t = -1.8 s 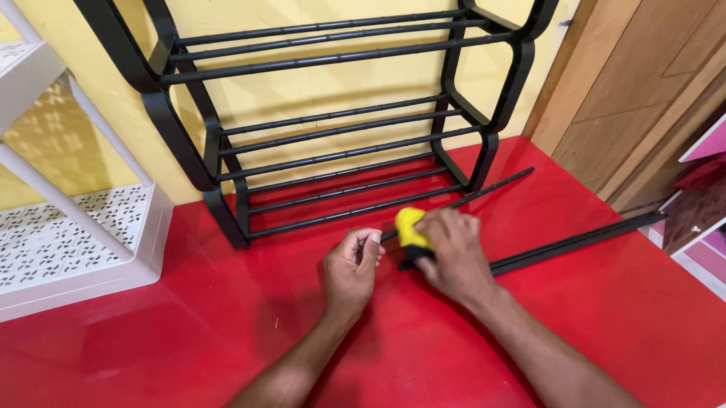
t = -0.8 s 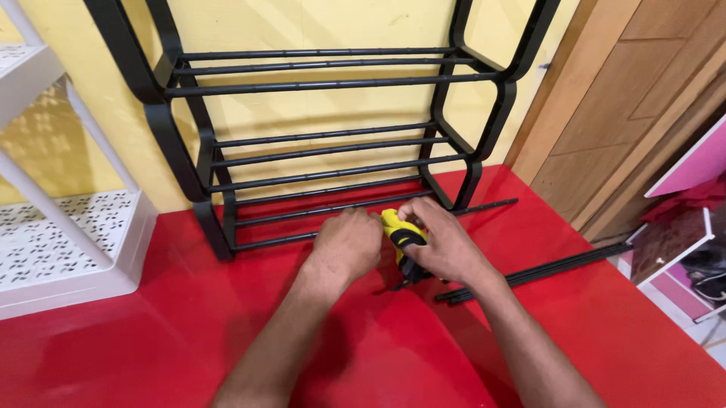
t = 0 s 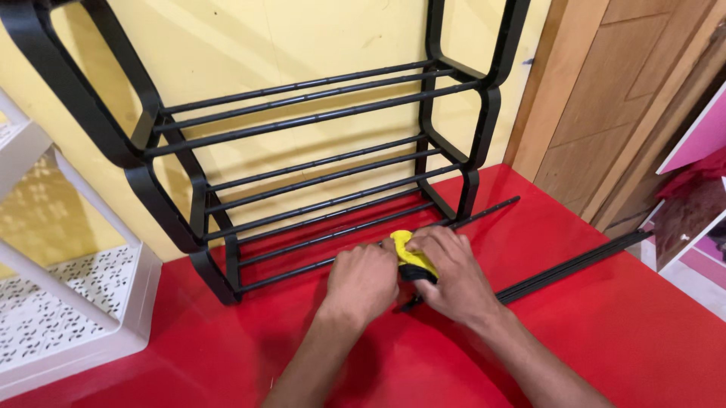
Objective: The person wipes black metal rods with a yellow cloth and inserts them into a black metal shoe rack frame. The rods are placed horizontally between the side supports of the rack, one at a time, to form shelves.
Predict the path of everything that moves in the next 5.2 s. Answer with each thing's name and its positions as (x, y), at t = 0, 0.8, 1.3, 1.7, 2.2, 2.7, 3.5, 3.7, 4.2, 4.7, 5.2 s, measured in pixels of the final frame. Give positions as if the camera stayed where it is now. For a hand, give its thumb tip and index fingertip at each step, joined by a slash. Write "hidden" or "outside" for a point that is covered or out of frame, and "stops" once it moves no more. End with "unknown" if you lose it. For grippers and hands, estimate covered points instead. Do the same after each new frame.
yellow cloth with black trim: (411, 256) (422, 255) (420, 248) (431, 242) (425, 244) (423, 245) (440, 228) (433, 232) (453, 220) (468, 211) (463, 214)
black metal rod: (448, 228) (493, 203) (491, 197) (500, 207) (497, 207) (473, 211) (451, 211) (445, 216) (424, 223) (414, 228) (405, 234)
left hand: (386, 269)/(382, 257) (406, 239)/(405, 269) (390, 270)/(392, 250) (395, 252)/(403, 227) (396, 249)/(401, 230) (391, 247)/(397, 235) (403, 243)/(397, 228) (402, 247)/(391, 228) (399, 248)/(395, 224) (397, 246)/(398, 223) (395, 243)/(392, 234)
right hand: (420, 273)/(415, 244) (433, 263)/(435, 249) (432, 260)/(432, 246) (438, 256)/(441, 241) (437, 257)/(433, 245) (432, 254)/(432, 247) (444, 245)/(451, 225) (444, 246)/(441, 228) (451, 236)/(460, 215) (465, 226)/(474, 203) (451, 229)/(468, 211)

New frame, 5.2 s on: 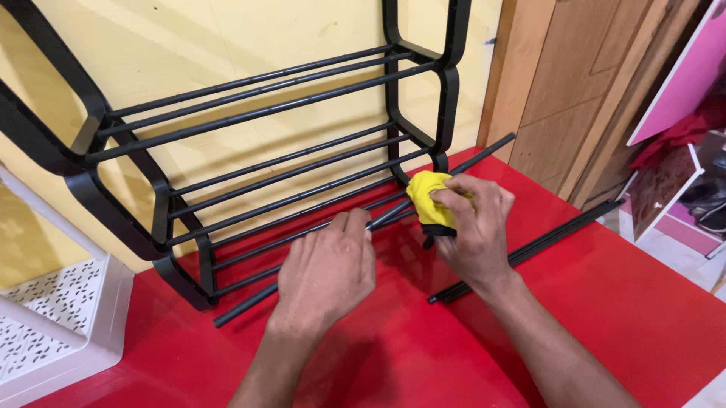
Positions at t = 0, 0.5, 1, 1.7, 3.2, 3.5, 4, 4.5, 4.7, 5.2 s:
yellow cloth with black trim: (430, 201) (432, 206) (427, 204) (410, 210) (442, 196) (415, 213) (414, 211) (404, 223) (435, 197) (419, 219)
black metal rod: (373, 226) (368, 230) (353, 235) (328, 248) (296, 264) (296, 262) (288, 269) (299, 276) (291, 275) (330, 267)
left hand: (363, 235)/(360, 226) (374, 238)/(361, 229) (367, 239)/(367, 215) (357, 237)/(358, 218) (357, 238)/(346, 225) (362, 236)/(354, 222) (357, 240)/(355, 226) (351, 245)/(352, 237) (351, 247)/(354, 226) (368, 251)/(377, 218)
right hand: (421, 217)/(433, 197) (424, 217)/(436, 200) (425, 221)/(434, 197) (422, 231)/(419, 206) (441, 212)/(454, 186) (418, 229)/(429, 203) (421, 225)/(431, 199) (413, 234)/(419, 213) (434, 213)/(446, 186) (417, 223)/(431, 203)

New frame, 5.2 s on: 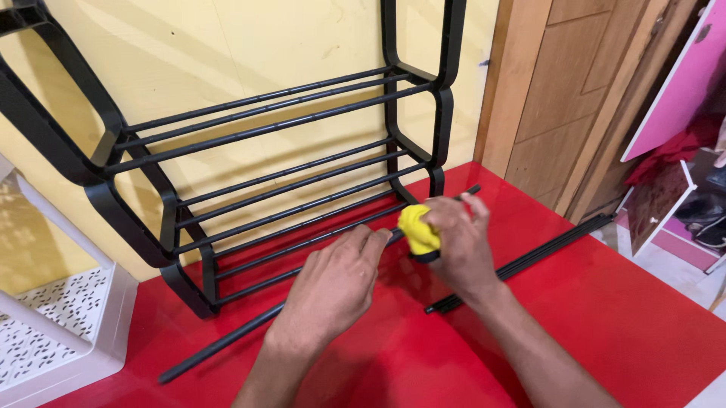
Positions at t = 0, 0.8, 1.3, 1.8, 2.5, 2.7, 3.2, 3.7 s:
yellow cloth with black trim: (419, 231) (433, 226) (415, 241) (409, 245) (427, 231) (425, 233) (427, 229) (408, 240)
black metal rod: (332, 277) (390, 238) (394, 242) (393, 244) (392, 234) (391, 235) (390, 238) (388, 248)
left hand: (369, 261)/(378, 229) (372, 253)/(358, 254) (376, 256)/(362, 260) (371, 258)/(347, 267) (337, 244)/(319, 246) (341, 243)/(322, 251) (358, 255)/(345, 249) (373, 263)/(360, 255)
right hand: (417, 235)/(430, 216) (427, 232)/(442, 212) (414, 239)/(427, 226) (412, 243)/(421, 231) (422, 238)/(432, 215) (420, 240)/(429, 216) (422, 241)/(428, 210) (402, 246)/(409, 220)

